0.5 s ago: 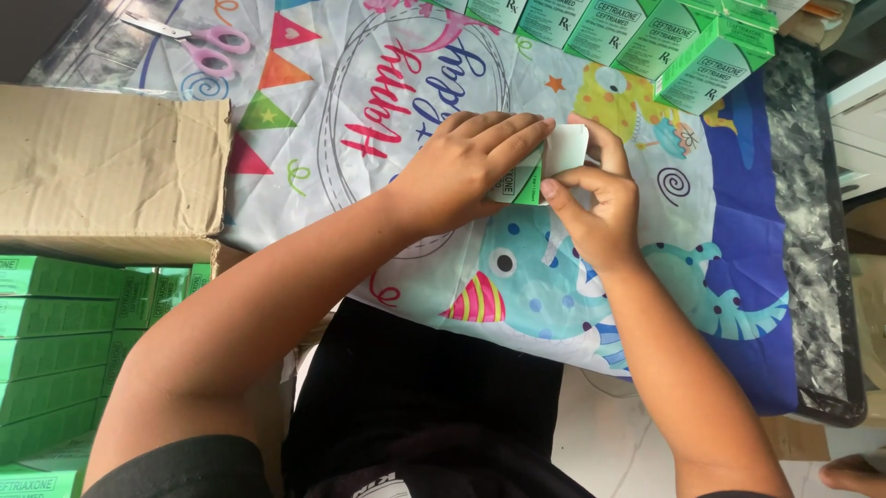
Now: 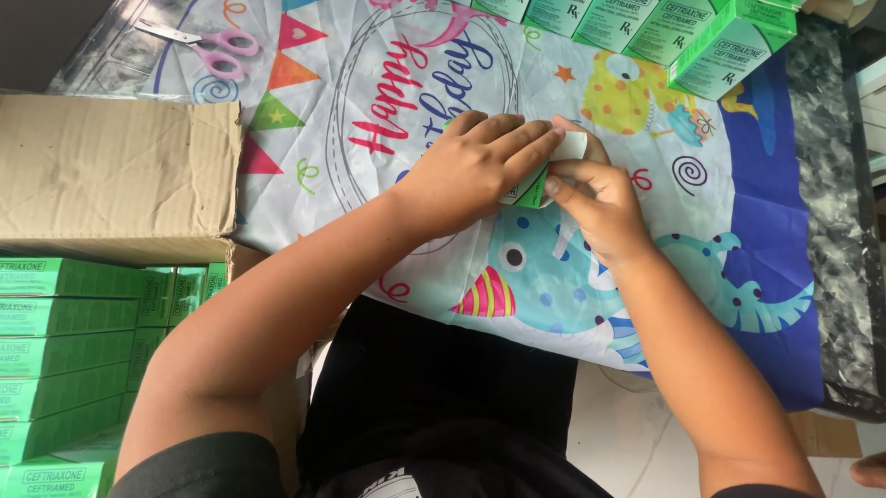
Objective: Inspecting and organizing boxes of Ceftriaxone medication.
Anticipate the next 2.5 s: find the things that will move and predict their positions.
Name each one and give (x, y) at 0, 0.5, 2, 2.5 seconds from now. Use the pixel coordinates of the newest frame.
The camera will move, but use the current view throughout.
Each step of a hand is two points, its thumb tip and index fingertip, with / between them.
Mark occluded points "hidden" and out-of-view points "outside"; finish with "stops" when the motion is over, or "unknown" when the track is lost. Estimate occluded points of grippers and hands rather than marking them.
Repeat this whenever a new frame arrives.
green Ceftriaxone carton: (523, 181) (513, 177) (378, 148) (378, 148)
white plastic tray with vials: hidden (553, 168) (543, 190) (537, 186)
folded white paper leaflet: hidden (548, 173) (517, 199) hidden
left hand: (501, 191)/(558, 131) (496, 188)/(546, 120) (504, 225)/(522, 169) (465, 173)/(485, 122)
right hand: (550, 183)/(540, 174) (573, 173)/(564, 174) (565, 165)/(558, 160) (580, 146)/(561, 149)

